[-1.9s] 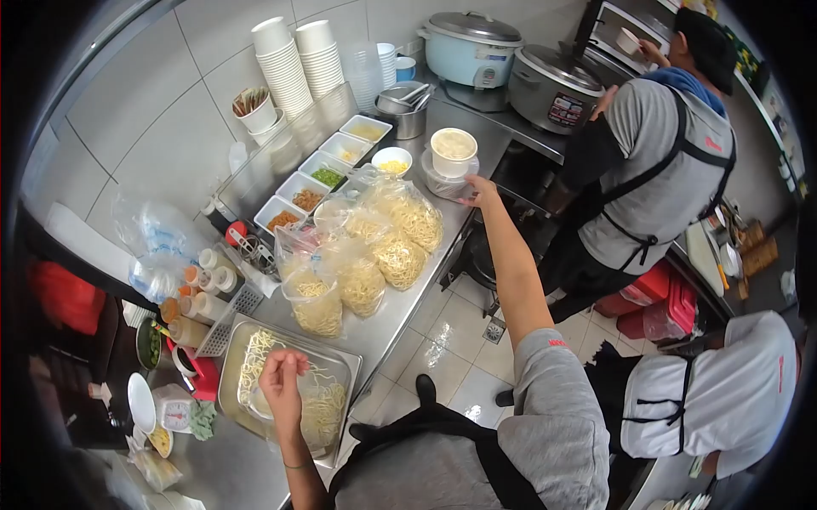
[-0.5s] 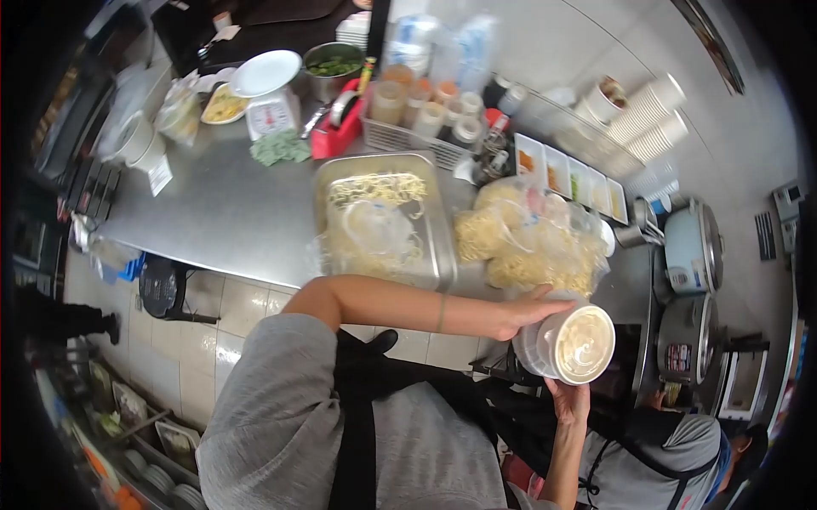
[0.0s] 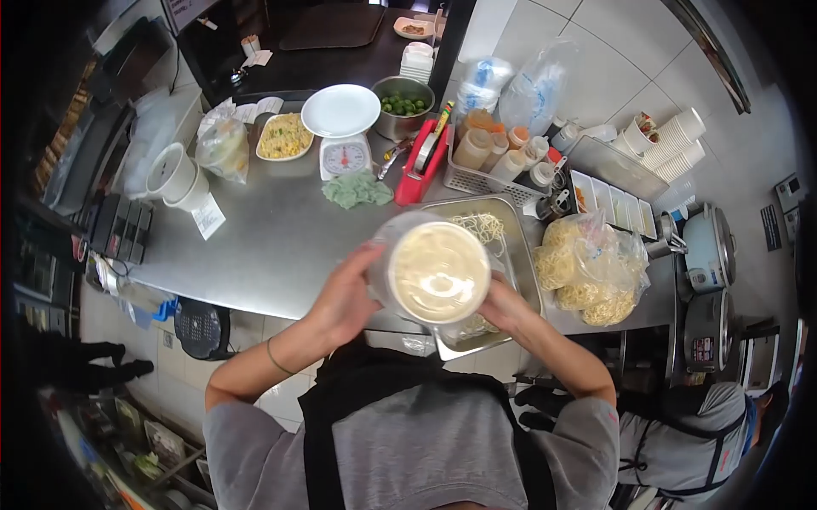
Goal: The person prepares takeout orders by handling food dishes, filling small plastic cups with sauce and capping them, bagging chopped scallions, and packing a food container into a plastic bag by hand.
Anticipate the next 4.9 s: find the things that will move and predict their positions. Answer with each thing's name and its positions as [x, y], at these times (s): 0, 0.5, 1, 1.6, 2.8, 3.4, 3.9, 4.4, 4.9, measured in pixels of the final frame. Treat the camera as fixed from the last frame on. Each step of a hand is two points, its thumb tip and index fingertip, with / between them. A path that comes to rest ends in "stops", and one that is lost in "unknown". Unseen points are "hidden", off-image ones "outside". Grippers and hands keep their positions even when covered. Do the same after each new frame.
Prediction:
stacked paper bowl and plastic takeout tub: [434, 272] [330, 227] stops
small clear lidded cup for scallions: hidden hidden hidden [595, 131] [620, 275] [587, 297] [599, 300] [585, 302] hidden
small clear lidded sauce cup: hidden hidden hidden [595, 131] [620, 275] [587, 297] [599, 300] [585, 302] hidden
left hand: [377, 247]/[391, 242] [289, 207]/[311, 216] [276, 222]/[255, 211] [514, 261]/[481, 241] [616, 293]/[612, 288] [589, 304]/[588, 308] [596, 306]/[594, 306] [579, 301]/[578, 302] [580, 314]/[575, 313]
right hand: [467, 272]/[454, 270] [361, 234]/[361, 235] [552, 162]/[545, 156] [599, 140]/[601, 121] [609, 287]/[616, 264] [586, 308]/[588, 296] [587, 312]/[597, 288] [582, 306]/[591, 296] [576, 318]/[579, 310]

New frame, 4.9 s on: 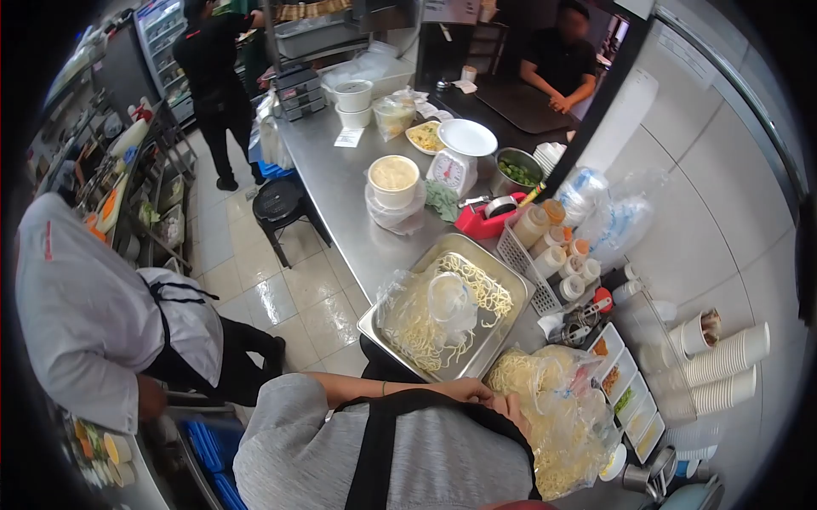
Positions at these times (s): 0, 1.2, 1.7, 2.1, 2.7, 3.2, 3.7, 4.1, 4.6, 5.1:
white dish of orange chicken: hidden hidden hidden [607, 423] [607, 423] [566, 418] [569, 410] [579, 378] [570, 378] [569, 374]
small clear lidded cup for scallions: hidden [501, 380] [496, 367] [491, 355] [484, 337] [507, 335] [527, 333] [540, 331] [540, 335] [539, 325]
small clear lidded sauce cup: hidden [501, 380] [515, 371] [527, 364] [485, 340] [530, 450] [596, 499] [618, 464] [557, 446] [559, 450]
left hand: [490, 413]/[488, 412] [485, 383]/[489, 382] [482, 382]/[481, 381] [450, 296]/[459, 301] [490, 319]/[493, 323] [575, 379]/[563, 372] [564, 365]/[550, 363] [559, 336]/[545, 342] [562, 344]/[549, 348] [563, 332]/[543, 340]
right hand: [484, 417]/[494, 412] [494, 382]/[509, 373] [492, 396]/[502, 384] [520, 375]/[536, 353] [468, 380]/[490, 359] [509, 459]/[541, 451] [616, 509]/[615, 486] [642, 458]/[634, 449] [572, 429]/[553, 432] [580, 427]/[564, 429]

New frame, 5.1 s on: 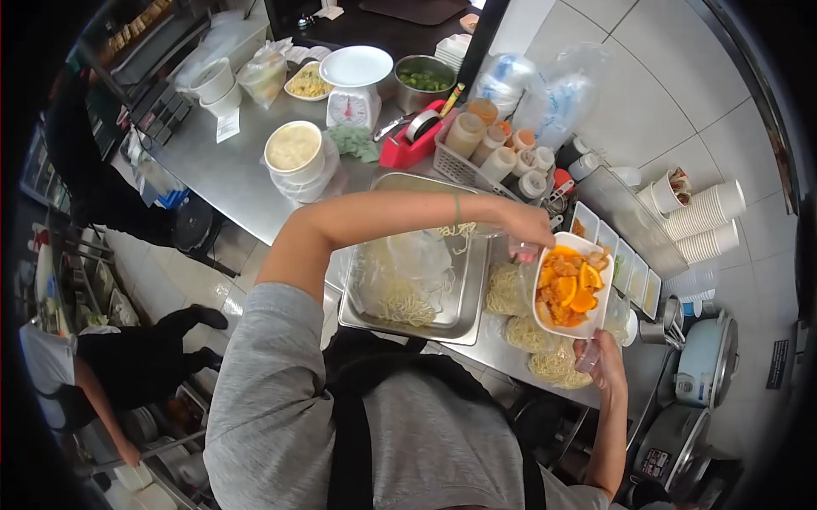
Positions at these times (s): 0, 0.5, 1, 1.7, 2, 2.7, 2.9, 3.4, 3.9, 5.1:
white dish of orange chicken: [572, 286] [532, 208] [443, 79] [358, 11] [394, 35] [414, 41] [399, 35] stops
white dish of fried rice: [309, 82] [309, 82] [309, 82] [310, 76] [310, 76] [312, 55] [334, 46] [349, 31] stops
small clear lidded cup for scallions: [523, 247] [438, 141] [251, 106] [277, 109] [281, 103] [288, 82] [319, 70] [340, 54] [210, 74] [182, 164]
small clear lidded sauce cup: [587, 356] [559, 306] [482, 141] [340, 30] [366, 45] [387, 44] [379, 22] outside [207, 64] [183, 159]
left hand: [552, 248]/[533, 260] [478, 121]/[465, 154] [258, 85]/[262, 90] [286, 88]/[294, 89] [289, 84]/[297, 82] [293, 64]/[299, 58] [316, 56]/[318, 50] [338, 37]/[337, 42] [219, 51]/[235, 56] [181, 139]/[199, 139]
right hand: [598, 328]/[583, 334] [575, 272]/[557, 281] [483, 105]/[463, 123] [357, 17]/[338, 24] [381, 36]/[372, 39] [387, 37]/[383, 37] [386, 12]/[376, 17] outside [215, 50]/[205, 42] outside

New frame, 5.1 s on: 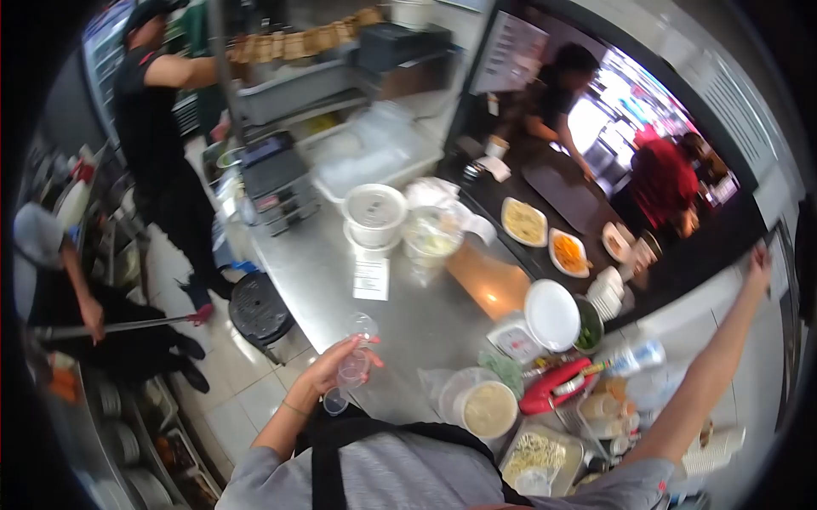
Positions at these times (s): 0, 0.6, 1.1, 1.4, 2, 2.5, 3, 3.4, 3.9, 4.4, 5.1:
small clear lidded cup for scallions: [351, 371] [302, 276] [302, 277] [302, 277] [305, 279] [307, 276] [307, 276] [306, 276] [309, 276] [293, 294] [433, 493]
small clear lidded sauce cup: [354, 366] [304, 273] [305, 274] [305, 275] [307, 276] [309, 275] [309, 275] [308, 276] [312, 276] [296, 294] [523, 498]
white paper order slip: [774, 261] [529, 118] [412, 157] [409, 170] [418, 181] [428, 162] [420, 162] [424, 159] [437, 184] [427, 186] hidden
left hand: [356, 337]/[377, 343] [315, 258]/[329, 270] [318, 259]/[330, 277] [318, 259]/[330, 276] [316, 261]/[328, 273] [322, 261]/[332, 277] [322, 261]/[332, 275] [321, 261]/[332, 276] [321, 262]/[332, 277] [306, 277]/[318, 296] [462, 479]/[456, 492]
right hand: [768, 254]/[764, 250] [543, 150]/[543, 144] [434, 169]/[437, 159] [423, 184]/[423, 175] [437, 193]/[431, 184] [436, 181]/[435, 172] [424, 179]/[425, 171] [427, 177]/[426, 167] [438, 196]/[434, 188] [416, 249]/[426, 239] outside/[528, 477]

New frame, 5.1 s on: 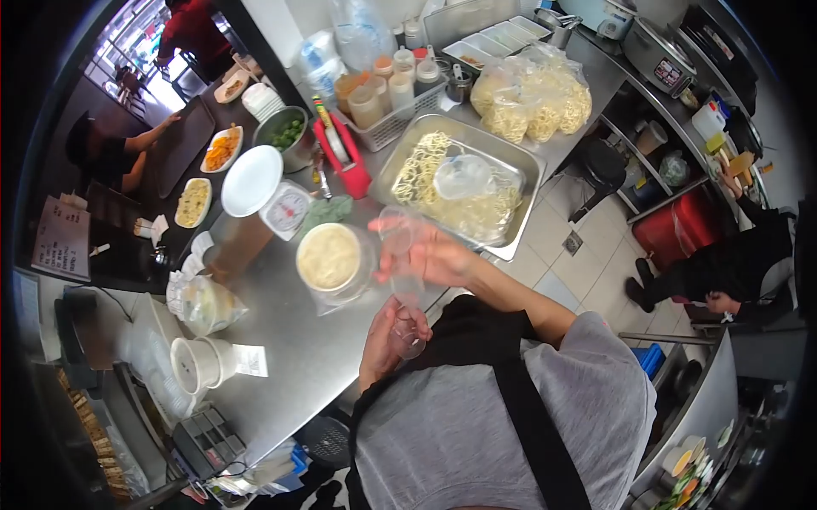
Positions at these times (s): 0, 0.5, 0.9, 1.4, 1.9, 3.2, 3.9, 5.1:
small clear lidded cup for scallions: [407, 335] [481, 306] [459, 248] [539, 79] [538, 18] [486, 39] [488, 38] [501, 31]
small clear lidded sauce cup: [401, 236] [485, 177] [497, 159] hidden hidden hidden hidden hidden
left hand: [385, 305]/[415, 302] [498, 311]/[481, 277] [478, 254]/[450, 227] [554, 91]/[514, 75] [548, 33]/[524, 11] [502, 45]/[483, 35] [499, 45]/[483, 34] [508, 37]/[499, 23]
right hand: [416, 250]/[372, 229] [492, 193]/[481, 168] [502, 162]/[498, 153] [516, 37]/[512, 36] [501, 43]/[500, 46] [519, 29]/[515, 30] [511, 47]/[509, 47] [510, 24]/[506, 28]

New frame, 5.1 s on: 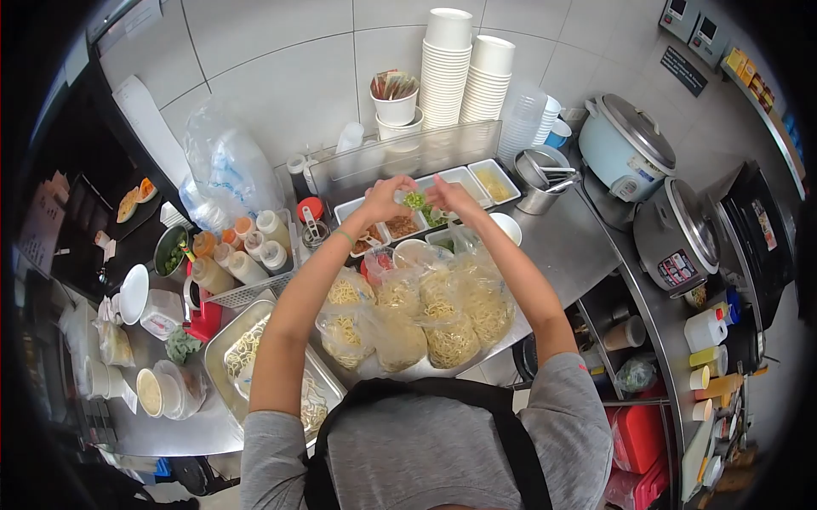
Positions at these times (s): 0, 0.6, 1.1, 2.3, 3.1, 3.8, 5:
small clear lidded cup for scallions: [410, 200] [409, 199] [398, 210] [215, 410] stops
small clear lidded sauce cup: hidden hidden hidden hidden hidden [209, 447] [183, 391]
squeeze bottle of dark sauce: [311, 179] [311, 179] [311, 179] [311, 179] [311, 179] [311, 179] [158, 342]
left hand: [411, 215]/[412, 187] [370, 179]/[393, 198] [393, 202]/[395, 211] [210, 414]/[206, 409] [266, 400]/[250, 382] [193, 450]/[199, 431] [151, 363]/[166, 339]
right hand: [428, 191]/[428, 193] [423, 184]/[413, 200] [422, 187]/[409, 208] [243, 478]/[242, 476] [274, 175]/[279, 157] [306, 180]/[309, 162] [146, 355]/[136, 321]

